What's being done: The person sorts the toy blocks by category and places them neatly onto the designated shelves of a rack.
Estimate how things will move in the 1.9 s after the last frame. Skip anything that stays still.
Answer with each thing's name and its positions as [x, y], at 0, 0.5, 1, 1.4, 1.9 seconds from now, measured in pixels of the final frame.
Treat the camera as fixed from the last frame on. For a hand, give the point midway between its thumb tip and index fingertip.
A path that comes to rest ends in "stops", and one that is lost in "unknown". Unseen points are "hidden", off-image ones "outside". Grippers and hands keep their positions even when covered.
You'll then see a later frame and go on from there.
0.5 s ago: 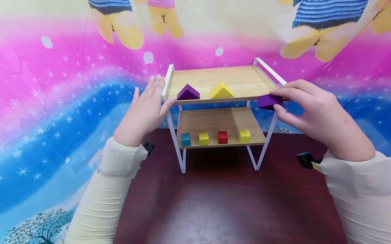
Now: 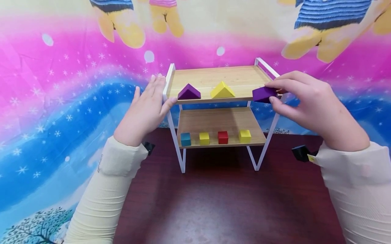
purple triangular block: [264, 94] [261, 86] [255, 85] [253, 86] [254, 89]
right hand: [272, 94] [267, 85] [260, 83] [257, 85] [257, 87]

